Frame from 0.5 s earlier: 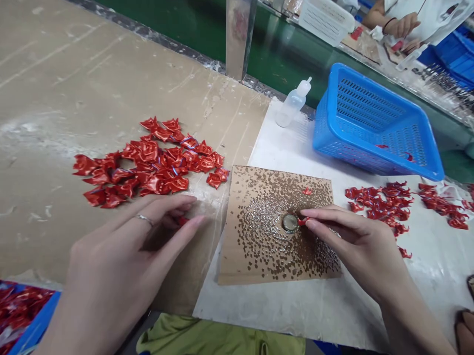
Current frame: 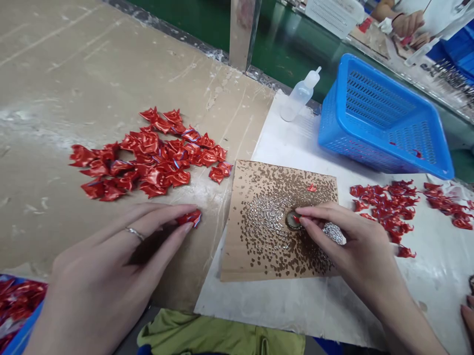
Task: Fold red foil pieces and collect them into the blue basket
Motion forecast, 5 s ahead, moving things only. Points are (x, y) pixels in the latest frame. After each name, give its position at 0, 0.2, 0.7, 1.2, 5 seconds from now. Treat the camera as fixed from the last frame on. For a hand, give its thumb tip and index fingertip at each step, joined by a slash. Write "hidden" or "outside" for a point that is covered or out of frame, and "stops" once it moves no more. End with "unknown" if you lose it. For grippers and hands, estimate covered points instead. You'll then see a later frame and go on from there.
large red foil piece: hidden hidden (261, 245) (284, 252) hidden
small red foil piece: (298, 219) (303, 220) (320, 238) (304, 252) hidden
right hand: (305, 219)/(295, 217) (311, 221)/(304, 216) (322, 234)/(320, 227) (302, 257)/(304, 248) (359, 246)/(350, 245)

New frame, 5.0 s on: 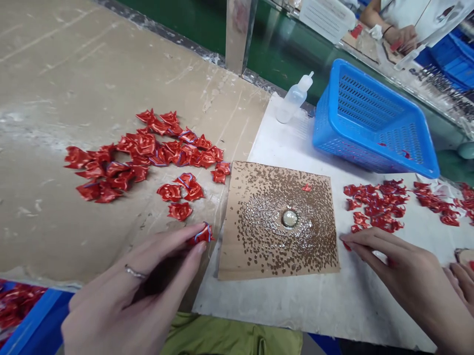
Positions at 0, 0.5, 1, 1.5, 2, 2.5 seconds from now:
large red foil piece: hidden hidden (214, 235) (214, 234) (244, 247) (280, 254)
small red foil piece: (347, 245) (351, 244) (312, 226) (290, 219) (315, 234) (295, 256)
right hand: (352, 244)/(344, 243) (355, 247)/(352, 243) (317, 227)/(314, 223) (299, 220)/(290, 218) (319, 225)/(313, 219) (299, 252)/(301, 247)

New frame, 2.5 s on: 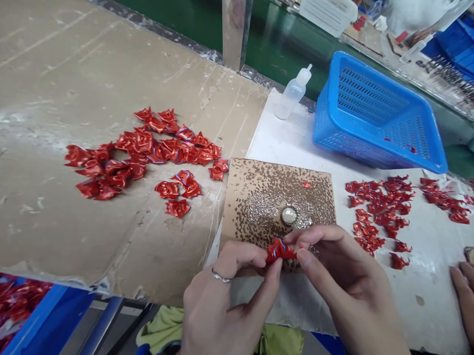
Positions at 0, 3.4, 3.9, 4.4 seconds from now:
large red foil piece: (178, 207) hidden (182, 250) (224, 243)
small red foil piece: hidden (298, 217) (292, 217) (312, 233)
right hand: (296, 249)/(297, 244) (307, 215)/(307, 212) (300, 218)/(305, 219) (318, 223)/(331, 232)

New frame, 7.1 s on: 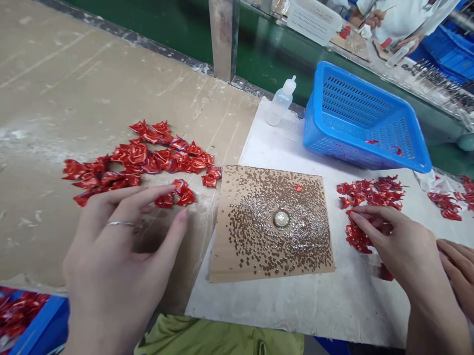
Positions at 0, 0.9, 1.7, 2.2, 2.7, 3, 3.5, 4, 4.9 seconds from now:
large red foil piece: (186, 196) hidden (203, 217) (195, 225) (187, 234) (182, 240) (182, 238) (182, 236) (234, 244)
small red foil piece: hidden hidden hidden hidden (330, 221) (300, 221) (282, 218) (300, 226) (325, 229)
large red foil piece: (179, 185) (201, 182) (199, 203) stops
left hand: (179, 209)/(166, 186) (205, 207)/(212, 195) (190, 228)/(201, 218) unknown
right hand: (352, 207)/(353, 215) (348, 222)/(341, 222) (345, 218)/(337, 218) (348, 222)/(338, 219) (332, 223)/(324, 213) (307, 223)/(299, 219) (290, 219)/(278, 216) (300, 225)/(299, 215) (331, 231)/(329, 226)

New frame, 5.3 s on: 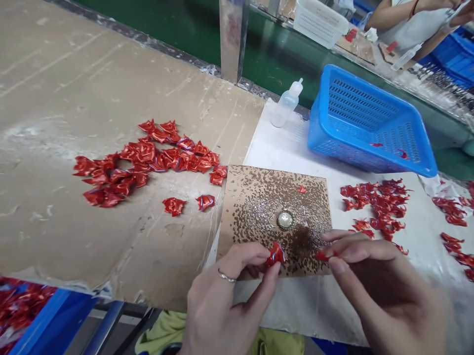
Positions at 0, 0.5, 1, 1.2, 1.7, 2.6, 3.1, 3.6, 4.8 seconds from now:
large red foil piece: (276, 255) (279, 258) (284, 259) (307, 249) hidden hidden hidden hidden hidden
small red foil piece: (323, 255) (292, 259) (295, 259) (316, 251) hidden hidden hidden hidden hidden
large red foil piece: (205, 202) (205, 202) (205, 202) (205, 202) (206, 201) (208, 223) (197, 229) (191, 231) (229, 234)
small red foil piece: hidden hidden hidden hidden hidden (359, 221) (329, 218) (291, 219) (311, 231)
left hand: (265, 262)/(272, 256) (268, 263)/(270, 278) (270, 273)/(285, 298) (292, 275)/(305, 266) (192, 216)/(198, 191) (193, 238)/(207, 224) (189, 240)/(197, 220) (185, 242)/(195, 219) (220, 244)/(224, 225)
right hand: (332, 258)/(339, 263) (297, 264)/(301, 267) (301, 268)/(304, 276) (328, 252)/(338, 252) (383, 210)/(378, 213) (355, 223)/(349, 218) (335, 221)/(328, 210) (300, 221)/(286, 216) (313, 230)/(307, 220)

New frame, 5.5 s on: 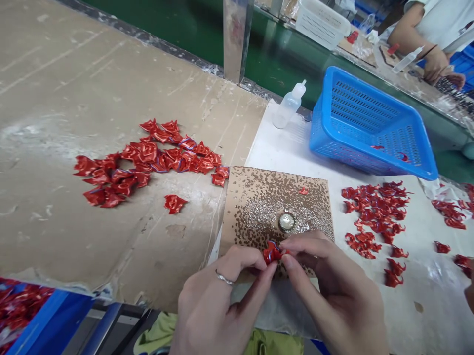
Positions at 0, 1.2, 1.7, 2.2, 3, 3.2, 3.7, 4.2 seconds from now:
large red foil piece: (175, 203) hidden (182, 213) (198, 220) (218, 231) (226, 234) (278, 251) (277, 251)
small red foil piece: hidden (351, 240) (353, 242) (339, 227) (291, 222) (304, 233) (295, 253) (288, 252)
right hand: (288, 260)/(279, 249) (360, 239)/(351, 235) (352, 250)/(347, 244) (345, 231)/(336, 220) (297, 225)/(289, 222) (304, 229)/(300, 222) (302, 253)/(303, 250) (293, 253)/(292, 249)

